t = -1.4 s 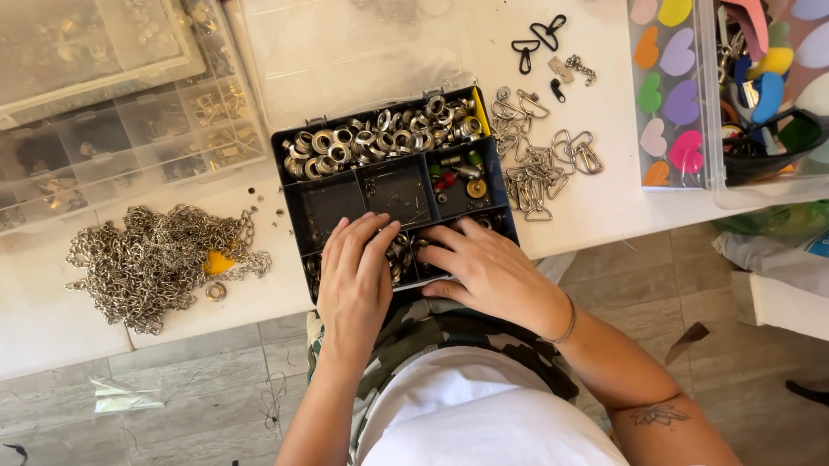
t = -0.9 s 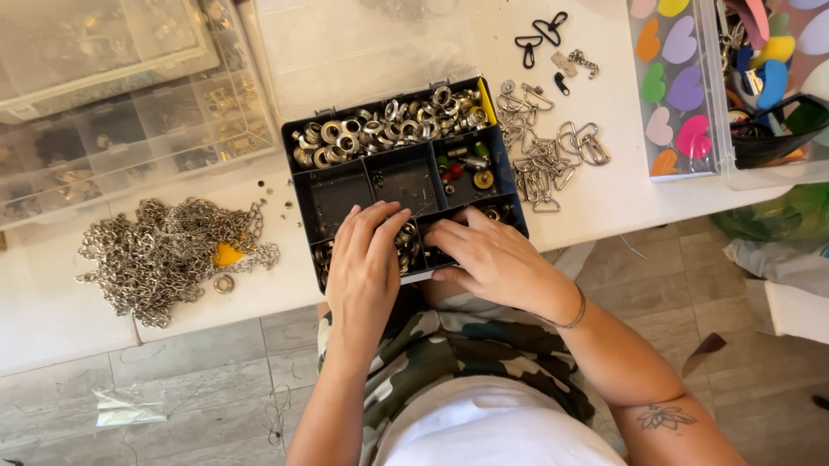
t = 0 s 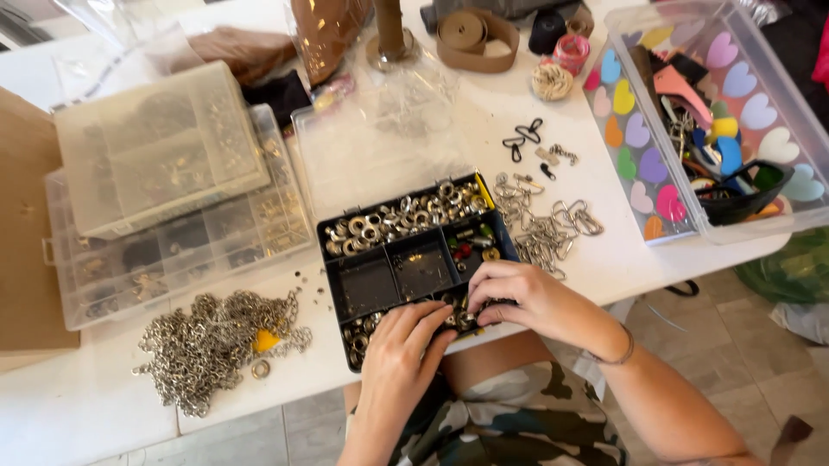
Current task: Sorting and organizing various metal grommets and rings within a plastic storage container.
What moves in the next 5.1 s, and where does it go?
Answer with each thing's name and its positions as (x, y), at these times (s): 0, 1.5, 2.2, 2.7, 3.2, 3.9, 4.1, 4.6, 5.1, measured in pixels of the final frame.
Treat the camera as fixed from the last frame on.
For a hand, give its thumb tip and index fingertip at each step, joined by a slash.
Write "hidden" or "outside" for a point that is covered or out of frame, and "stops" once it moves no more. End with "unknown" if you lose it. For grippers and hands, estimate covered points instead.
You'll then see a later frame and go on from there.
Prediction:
silver grommet: hidden hidden hidden hidden hidden (461, 302) (477, 233) (472, 190) hidden
left hand: (454, 329)/(450, 305) (420, 351)/(414, 325) (428, 333)/(417, 317) (420, 331)/(420, 314) (418, 330)/(420, 317) (435, 328)/(432, 312) (443, 323)/(439, 305) (431, 325)/(433, 310) (429, 326)/(431, 310)
right hand: (477, 322)/(472, 313) (421, 323)/(403, 275) (497, 267)/(478, 261) (439, 372)/(449, 316) (457, 351)/(459, 328) (462, 314)/(457, 305) (469, 251)/(466, 236) (478, 198)/(461, 164) (448, 234)/(432, 211)

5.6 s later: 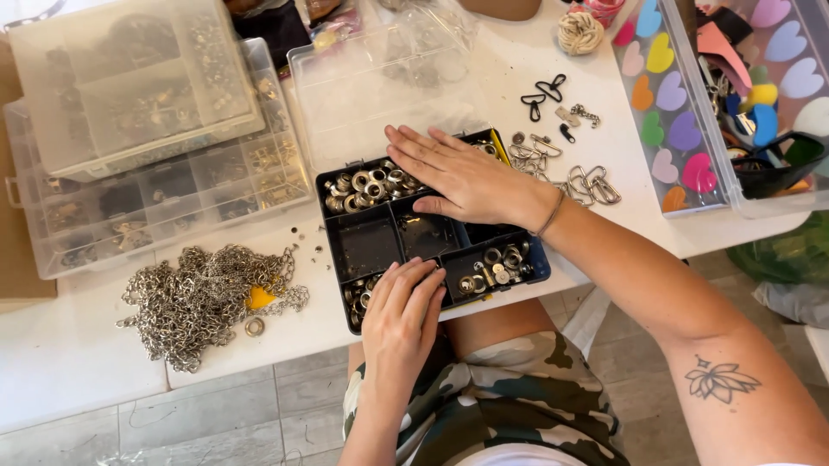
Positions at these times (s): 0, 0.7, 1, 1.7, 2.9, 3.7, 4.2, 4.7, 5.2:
left hand: (439, 287)/(443, 272) (425, 284)/(428, 268) (403, 295)/(427, 267) (405, 290)/(429, 265) (349, 296)/(352, 281) (419, 308)/(405, 281) (442, 304)/(427, 277) (441, 304)/(429, 281) (443, 304)/(455, 300)
right hand: (411, 210)/(386, 148) (508, 267)/(477, 272) (516, 265)/(507, 275) (509, 267)/(505, 270) (418, 281)/(400, 272) (464, 286)/(444, 289) (491, 279)/(452, 274) (496, 260)/(474, 273) (498, 246)/(490, 235)

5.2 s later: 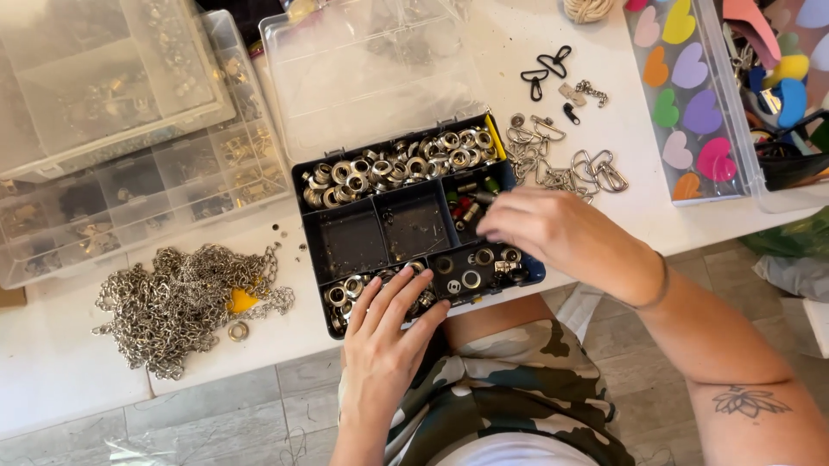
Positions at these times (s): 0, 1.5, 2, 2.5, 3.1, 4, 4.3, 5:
round silver snap disc: (517, 120) (517, 120) (517, 120) (517, 120) (517, 120) (517, 120) (517, 120) (495, 192)
silver magnetic snap half: hidden hidden hidden hidden hidden (473, 274) (477, 268) (444, 293)
left hand: (433, 311)/(446, 307) (430, 310)/(444, 306) (426, 308)/(443, 308) (429, 306)/(444, 307) (429, 306)/(446, 305) (459, 277)/(469, 268) (462, 272)/(460, 267) (441, 288)/(441, 289)
right hand: (493, 246)/(484, 234) (494, 244)/(483, 229) (486, 242)/(478, 232) (473, 325)/(447, 285) (494, 307)/(475, 291) (481, 278)/(465, 262) (484, 268)/(470, 252) (525, 117)/(504, 114)

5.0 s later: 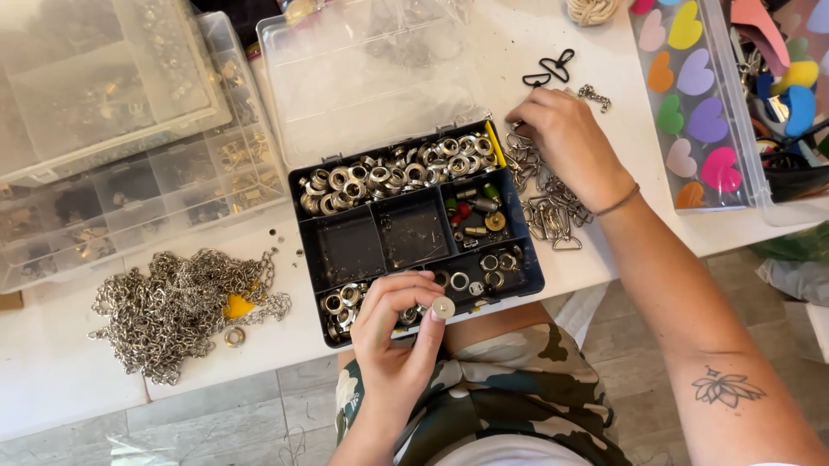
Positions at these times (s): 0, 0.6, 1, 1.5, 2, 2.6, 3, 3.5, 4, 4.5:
round silver snap disc: (495, 201) (466, 291) (459, 291) hidden hidden hidden hidden hidden hidden hidden
silver magnetic snap half: (443, 308) (452, 297) (457, 289) hidden hidden hidden hidden hidden hidden hidden
left hand: (440, 303)/(440, 304) (444, 283)/(447, 289) (446, 283)/(448, 285) (411, 281)/(415, 274) (395, 283)/(413, 268) (394, 286)/(413, 266) (395, 286)/(413, 268) (546, 324)/(514, 261) (538, 324)/(506, 286) (531, 317)/(503, 290)
right hand: (528, 124)/(506, 120) (471, 314)/(464, 282) (467, 297)/(454, 280) (496, 207)/(487, 199) (470, 357)/(453, 292) (501, 316)/(472, 301) (507, 316)/(494, 300) (538, 234)/(526, 221) (529, 244)/(516, 241) (529, 245)/(518, 242)

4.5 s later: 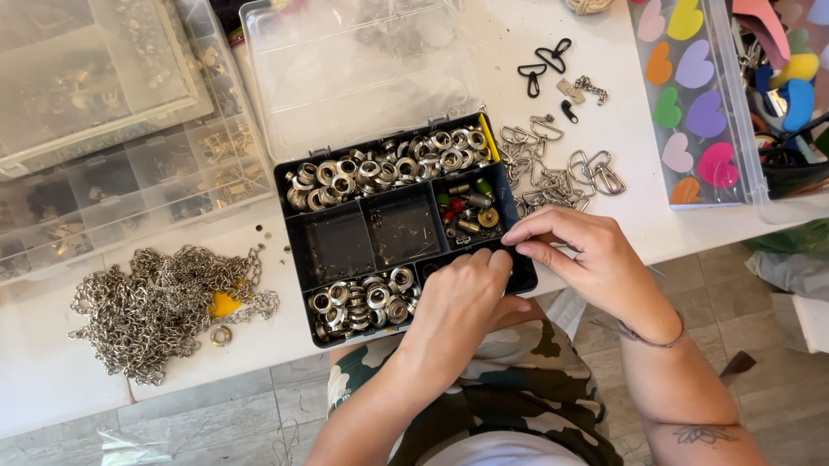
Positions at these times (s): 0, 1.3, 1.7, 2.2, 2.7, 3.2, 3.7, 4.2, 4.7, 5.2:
handful of silver grommets: hidden (413, 284) (412, 281) (421, 277) (372, 315) (344, 337) hidden hidden hidden hidden
small metal stud: hidden hidden hidden hidden hidden hidden hidden (499, 249) (568, 224) (621, 205)
left hand: (522, 313)/(494, 286) (380, 260)/(422, 201) (382, 256)/(413, 202) (366, 264)/(426, 276) (322, 290)/(357, 310) (297, 322)/(331, 300) (415, 278)/(420, 271) (413, 290)/(410, 287) (420, 316)/(410, 272) (451, 322)/(433, 277)
right hand: (520, 242)/(509, 238) (462, 288)/(461, 270) (458, 284)/(461, 275) (419, 303)/(410, 291) (332, 252)/(332, 250) (269, 238)/(258, 242) (479, 250)/(462, 237) (504, 260)/(498, 234) (578, 199)/(583, 188) (613, 207)/(628, 192)

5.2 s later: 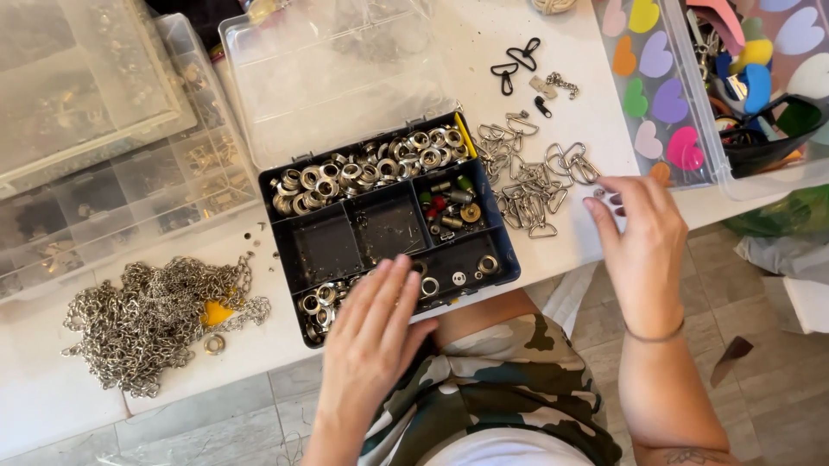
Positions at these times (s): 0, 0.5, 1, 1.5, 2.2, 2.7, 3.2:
left hand: (439, 318)/(417, 274) (444, 294)/(455, 304) (418, 314)/(431, 291) (392, 324)/(342, 273) stops
right hand: (589, 197)/(602, 182) (481, 289)/(487, 281) (473, 327)/(438, 268) (447, 329)/(428, 296) (442, 305)/(439, 288) (417, 337)/(450, 300) (541, 153)/(525, 199)

